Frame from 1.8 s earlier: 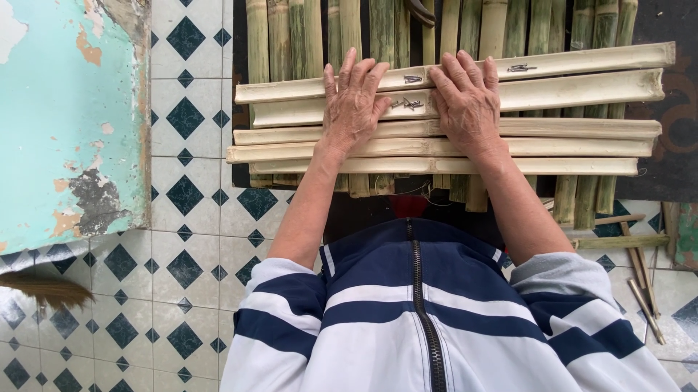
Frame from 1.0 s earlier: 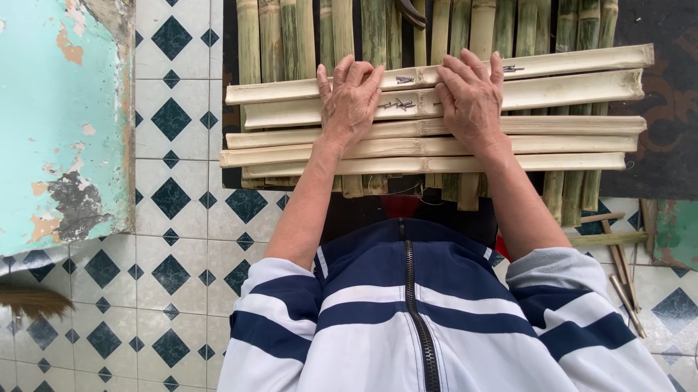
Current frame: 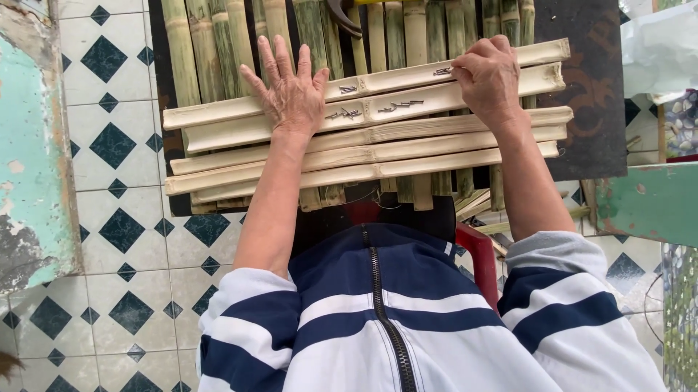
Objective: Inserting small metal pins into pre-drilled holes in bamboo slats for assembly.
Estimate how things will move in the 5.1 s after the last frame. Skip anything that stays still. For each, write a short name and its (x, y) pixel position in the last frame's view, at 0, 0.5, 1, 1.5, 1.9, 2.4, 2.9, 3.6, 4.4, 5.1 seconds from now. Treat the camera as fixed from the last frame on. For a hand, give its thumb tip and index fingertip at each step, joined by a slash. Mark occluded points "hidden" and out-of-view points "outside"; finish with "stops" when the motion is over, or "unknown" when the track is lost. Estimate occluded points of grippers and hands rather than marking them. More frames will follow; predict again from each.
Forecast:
right hand: (454, 64)/(455, 64) (451, 68)/(453, 71) (442, 65)/(452, 69) (449, 69)/(454, 78) (445, 69)/(450, 78) (442, 66)/(450, 65) (436, 71)/(442, 73) (442, 79)/(452, 86) (450, 63)/(452, 68) (444, 62)/(439, 59)

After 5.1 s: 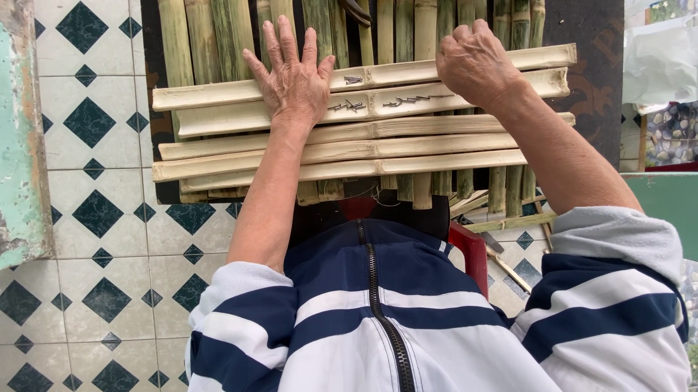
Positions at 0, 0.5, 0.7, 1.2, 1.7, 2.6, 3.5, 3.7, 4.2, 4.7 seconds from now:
left hand: (332, 57)/(311, 27) (332, 58)/(311, 27) (332, 58)/(312, 28) (331, 57)/(311, 28) (332, 58)/(310, 28) (332, 57)/(311, 26) (332, 56)/(309, 25) (332, 56)/(311, 26) (325, 60)/(318, 33) (347, 71)/(343, 78)
right hand: (454, 57)/(450, 53) (449, 52)/(461, 63) (461, 81)/(471, 85) (467, 80)/(477, 87) (469, 41)/(472, 50) (488, 83)/(496, 87) (409, 79)/(414, 41) (379, 80)/(389, 35) (380, 83)/(381, 47) (380, 83)/(382, 49)

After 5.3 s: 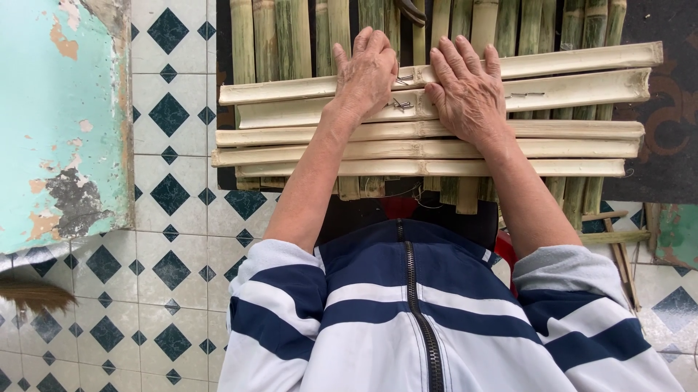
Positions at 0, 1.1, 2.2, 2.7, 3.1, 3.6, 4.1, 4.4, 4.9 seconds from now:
left hand: (388, 73)/(392, 77) (373, 100)/(369, 100) (361, 71)/(366, 88) (344, 94)/(344, 103) (365, 71)/(369, 83) (386, 65)/(396, 68) (377, 66)/(392, 67) (330, 84)/(340, 96) (311, 100)/(329, 100)

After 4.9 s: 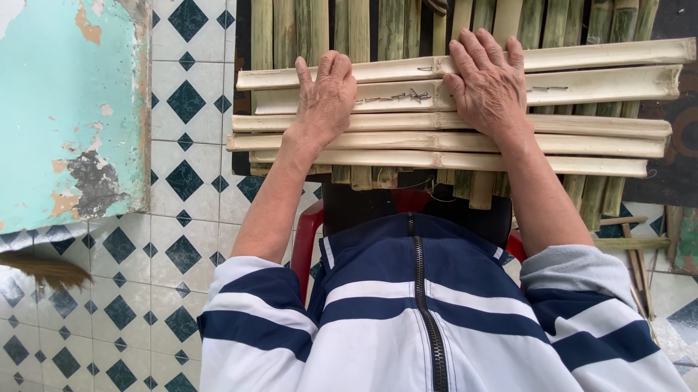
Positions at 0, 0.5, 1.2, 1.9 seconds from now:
left hand: (329, 90)/(347, 91) (359, 68)/(362, 80) (408, 61)/(416, 61) (324, 86)/(336, 94)

